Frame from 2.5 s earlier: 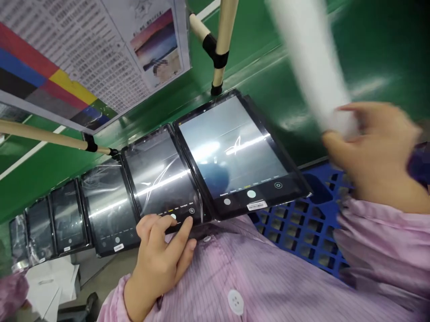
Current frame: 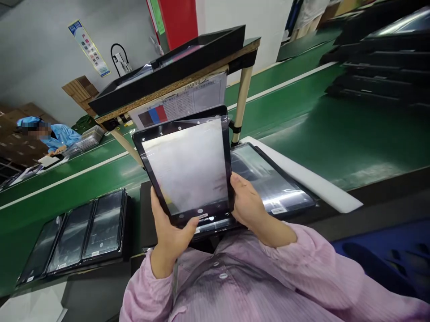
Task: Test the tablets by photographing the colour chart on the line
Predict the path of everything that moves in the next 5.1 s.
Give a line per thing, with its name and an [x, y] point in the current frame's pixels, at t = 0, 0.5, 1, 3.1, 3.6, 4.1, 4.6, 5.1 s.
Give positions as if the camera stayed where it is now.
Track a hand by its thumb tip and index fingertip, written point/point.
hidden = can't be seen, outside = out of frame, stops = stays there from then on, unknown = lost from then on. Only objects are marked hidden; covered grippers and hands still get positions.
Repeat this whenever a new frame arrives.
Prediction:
black tablet in film: [186, 172] [188, 172] [182, 183] [146, 216] stops
black tablet in film: [212, 225] [212, 225] hidden [193, 214] [168, 215] [186, 174] [182, 171] [180, 171]
left hand: [192, 214]/[152, 188] [203, 209]/[154, 189] [153, 208]/[147, 192] [202, 235]/[216, 236] [172, 219]/[184, 199] [188, 219]/[151, 197] [198, 214]/[150, 199] [201, 215]/[151, 200]
right hand: [230, 171]/[212, 172] [230, 171]/[216, 176] [226, 176]/[206, 165] unknown

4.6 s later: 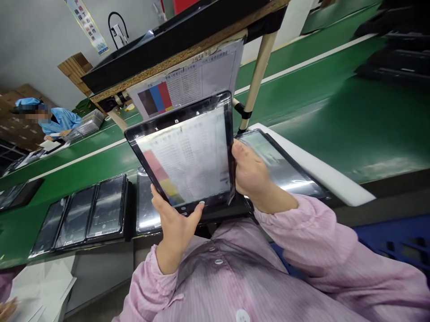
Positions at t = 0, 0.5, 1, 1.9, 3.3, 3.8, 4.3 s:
black tablet in film: [185, 157] [182, 156] [180, 156] [201, 181] [206, 183] stops
black tablet in film: [282, 167] [282, 167] [282, 167] [282, 167] [295, 166] [192, 161] [187, 156]
left hand: [200, 201]/[150, 185] [203, 202]/[152, 186] [203, 203]/[151, 186] [173, 192]/[165, 180] [233, 193]/[228, 176] [156, 205]/[156, 183] [201, 202]/[149, 180]

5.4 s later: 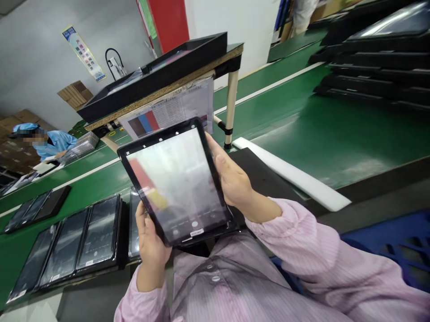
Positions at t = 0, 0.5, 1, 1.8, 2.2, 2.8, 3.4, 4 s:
black tablet in film: [176, 183] [202, 188] [258, 182] [247, 184] stops
left hand: [145, 217]/[137, 198] [167, 208]/[159, 191] [235, 187]/[224, 174] [189, 198]/[188, 189] [159, 210]/[159, 202] [143, 217]/[146, 208] [156, 216]/[160, 207] [130, 224]/[125, 215]
right hand: [217, 153]/[200, 138] [240, 163]/[226, 132] [275, 131]/[255, 133] [257, 168]/[237, 167] [253, 176]/[237, 179] [215, 190]/[210, 192] [244, 177]/[237, 176] [276, 168]/[263, 173]

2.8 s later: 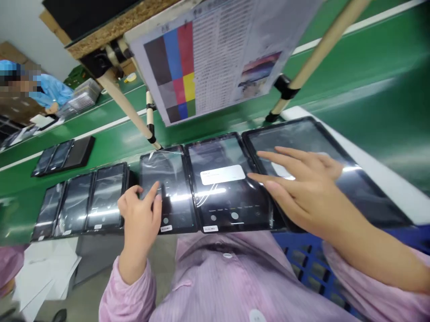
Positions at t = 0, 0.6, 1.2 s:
left hand: [156, 196]/[159, 185] [173, 197]/[177, 187] [140, 199]/[133, 187]
right hand: [270, 180]/[252, 179] [337, 168]/[308, 164] [407, 160]/[353, 162]

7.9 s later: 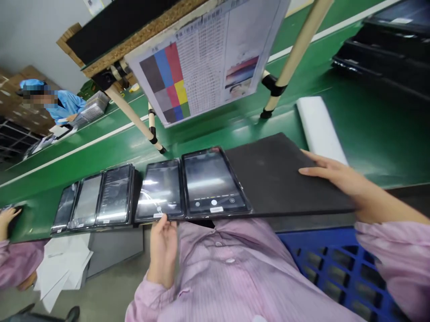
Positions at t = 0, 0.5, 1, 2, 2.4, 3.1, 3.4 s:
white foam strip: [321, 134] [276, 154] [241, 169] [241, 154] [249, 150] [272, 166] [281, 172]
black tablet in film: [160, 190] [175, 185] stops
black tablet in film: [213, 182] [220, 175] stops
left hand: [166, 215]/[162, 218] [179, 230]/[179, 232] [178, 225]/[183, 214] [225, 211]/[230, 200] [193, 210]/[202, 192] [187, 223]/[191, 213] [184, 228]/[189, 217]

